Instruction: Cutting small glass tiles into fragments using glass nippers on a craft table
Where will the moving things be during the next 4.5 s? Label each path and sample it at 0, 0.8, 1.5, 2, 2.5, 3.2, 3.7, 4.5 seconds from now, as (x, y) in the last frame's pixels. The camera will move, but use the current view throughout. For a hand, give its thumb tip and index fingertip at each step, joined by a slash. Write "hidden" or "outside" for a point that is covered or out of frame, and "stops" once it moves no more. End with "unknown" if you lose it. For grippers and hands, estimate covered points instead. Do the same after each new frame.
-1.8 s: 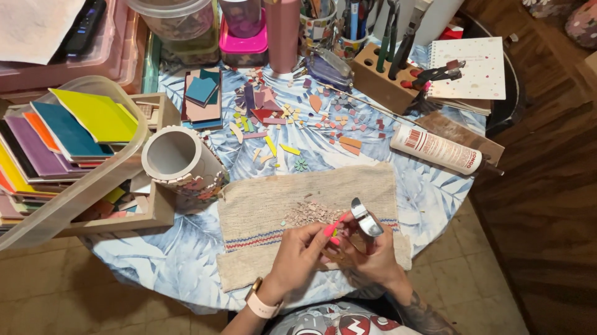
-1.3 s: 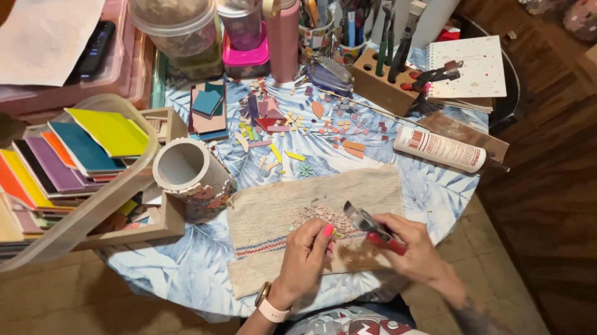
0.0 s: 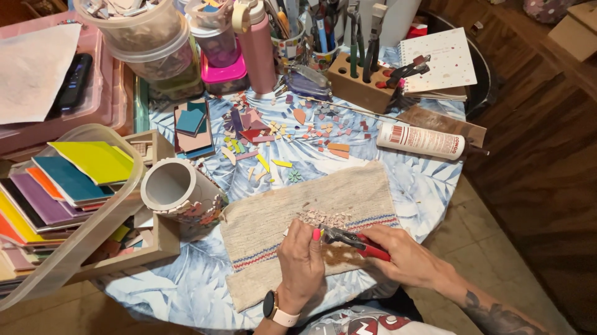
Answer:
red-handled glass nippers: (354, 242) (361, 237) (361, 239) (362, 241) (363, 240) (363, 243) (366, 250) (364, 240)
left hand: (314, 231)/(315, 244) (321, 232)/(321, 246) (320, 235)/(320, 251) (322, 236)/(322, 252) (324, 235)/(324, 251) (324, 237)/(321, 253) (322, 257)/(312, 258) (322, 245)/(312, 251)
right hand: (365, 254)/(359, 240) (377, 245)/(369, 233) (375, 247)/(368, 236) (375, 246)/(380, 244) (381, 247)/(366, 233) (378, 247)/(373, 243) (392, 253)/(371, 241) (381, 247)/(370, 243)

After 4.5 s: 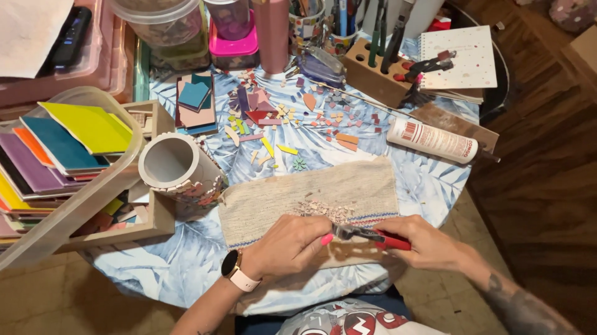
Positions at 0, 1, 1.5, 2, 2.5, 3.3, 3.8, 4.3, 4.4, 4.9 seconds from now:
red-handled glass nippers: (368, 235) (366, 211) (360, 219) (358, 230) (360, 232) (362, 235) (382, 191) (388, 186) (391, 186) (396, 182)
tiny yellow-green tile fragment: hidden (330, 225) hidden hidden hidden hidden hidden hidden hidden (271, 164)
left hand: (329, 238)/(316, 243) (324, 222)/(320, 235) (316, 220)/(314, 240) (315, 221)/(312, 241) (322, 222)/(320, 239) (325, 226)/(325, 245) (300, 201)/(299, 211) (270, 166)/(267, 168) (267, 167)/(266, 168) (262, 171)/(258, 166)
right hand: (385, 244)/(374, 239) (339, 231)/(338, 210) (358, 230)/(350, 214) (374, 238)/(359, 228) (374, 240)/(361, 226) (388, 243)/(380, 237) (382, 208)/(375, 198) (385, 200)/(377, 201) (387, 200)/(378, 199) (388, 199)/(381, 195)

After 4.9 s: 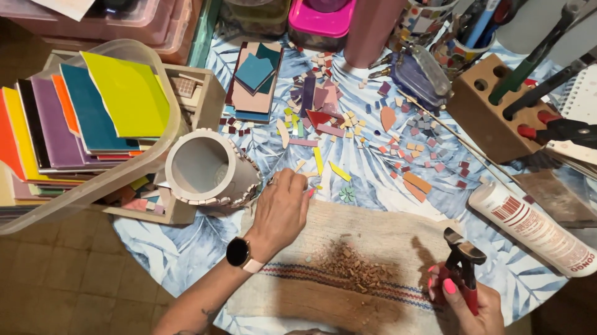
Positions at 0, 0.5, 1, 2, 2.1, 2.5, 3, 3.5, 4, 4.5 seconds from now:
red-handled glass nippers: (464, 267) (463, 264) (464, 264) (478, 272) (473, 273) (463, 279) (447, 276) (455, 282) (399, 307) (396, 311)
yellow-green tile strip: hidden hidden hidden hidden hidden hidden hidden (338, 262) (333, 288) (345, 312)
left hand: (305, 193)/(303, 187) (309, 194)/(308, 194) (317, 195)/(309, 194) (271, 280)/(266, 267) (277, 303)/(273, 290) (304, 249)/(300, 246) (304, 159)/(302, 147) (339, 245)/(341, 261) (336, 275)/(335, 279) (344, 304)/(337, 284)
right hand: (446, 285)/(436, 271) (444, 283)/(436, 269) (445, 283)/(438, 269) (448, 288)/(440, 275) (443, 290)/(437, 279) (441, 297)/(439, 279) (430, 299)/(433, 280) (438, 303)/(436, 287) outside/(405, 303) outside/(404, 315)

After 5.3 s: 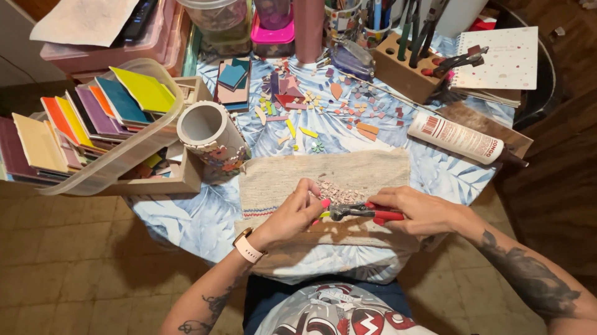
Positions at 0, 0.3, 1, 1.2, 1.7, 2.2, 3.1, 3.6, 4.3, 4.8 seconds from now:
red-handled glass nippers: (365, 212) (365, 213) (363, 214) (363, 212) (366, 209) (364, 210) (357, 203) (340, 190) (367, 187) (347, 205)
yellow-green tile strip: (326, 215) (325, 217) (327, 217) (325, 213) (330, 213) hidden hidden (326, 210) (342, 202) (339, 206)
short yellow-green tile piece: hidden hidden hidden hidden hidden hidden (318, 209) (316, 208) (286, 212) (263, 215)
left hand: (321, 204)/(318, 194) (322, 205)/(320, 195) (329, 206)/(325, 197) (328, 197)/(324, 195) (326, 204)/(327, 217) (326, 206)/(325, 219) (307, 196)/(327, 181) (303, 190)/(321, 189) (300, 200)/(297, 186) (335, 200)/(343, 218)
right hand: (385, 225)/(368, 207) (385, 227)/(367, 208) (383, 228)/(368, 213) (385, 226)/(379, 220) (386, 224)/(376, 214) (383, 224)/(375, 215) (377, 218)/(375, 209) (328, 219)/(338, 194) (347, 209)/(352, 199) (347, 216)/(350, 193)

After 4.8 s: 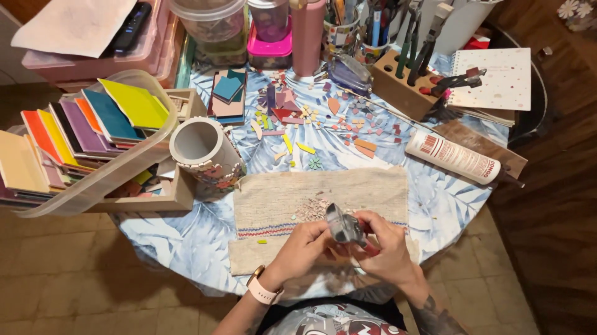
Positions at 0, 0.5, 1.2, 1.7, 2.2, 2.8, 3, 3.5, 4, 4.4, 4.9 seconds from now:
red-handled glass nippers: (349, 231) (353, 230) (364, 226) (364, 240) (364, 239) (368, 244) (368, 244) (369, 243) (370, 243) (373, 249) (372, 251)
yellow-green tile strip: (340, 232) (337, 238) (319, 224) (327, 228) (331, 229) hidden hidden hidden hidden (335, 242) (334, 245)
left hand: (338, 228)/(344, 245) (337, 234)/(343, 253) (318, 215)/(307, 235) (325, 221)/(318, 234) (325, 223)/(318, 236) (329, 227)/(321, 241) (329, 226)/(322, 243) (330, 226)/(321, 241) (332, 227)/(324, 243) (332, 233)/(322, 246) (338, 237)/(323, 246)
right hand: (348, 242)/(352, 220) (341, 245)/(349, 220) (373, 243)/(366, 226) (377, 252)/(370, 242) (380, 254)/(369, 237) (385, 256)/(380, 249) (380, 252)/(386, 253) (384, 258)/(374, 239) (387, 253)/(386, 252) (391, 259)/(377, 248) (389, 263)/(373, 249)

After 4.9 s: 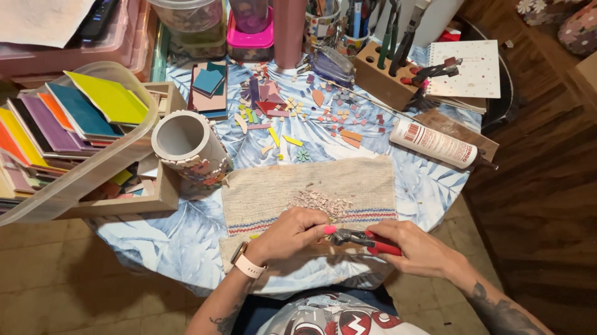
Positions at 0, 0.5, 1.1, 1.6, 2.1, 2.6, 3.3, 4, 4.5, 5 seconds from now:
red-handled glass nippers: (365, 240) (364, 239) (353, 233) (353, 238) (349, 238) (353, 240) (361, 243) stops
yellow-green tile strip: (329, 237) (329, 233) (324, 226) (320, 220) (320, 223) (321, 226) (327, 230) (328, 232) (328, 234) hidden
left hand: (334, 228)/(319, 239) (333, 224)/(320, 231) (318, 215)/(316, 223) (313, 218)/(311, 232) (310, 220)/(307, 237) (315, 223)/(312, 239) (323, 225)/(315, 240) (324, 227)/(317, 238) (324, 228)/(317, 237) (325, 233)/(328, 236)
right hand: (382, 251)/(366, 239) (374, 249)/(364, 235) (362, 245)/(353, 236) (358, 249)/(353, 231) (362, 251)/(353, 232) (366, 251)/(361, 244) (373, 255)/(360, 235) (385, 248)/(369, 238) stops

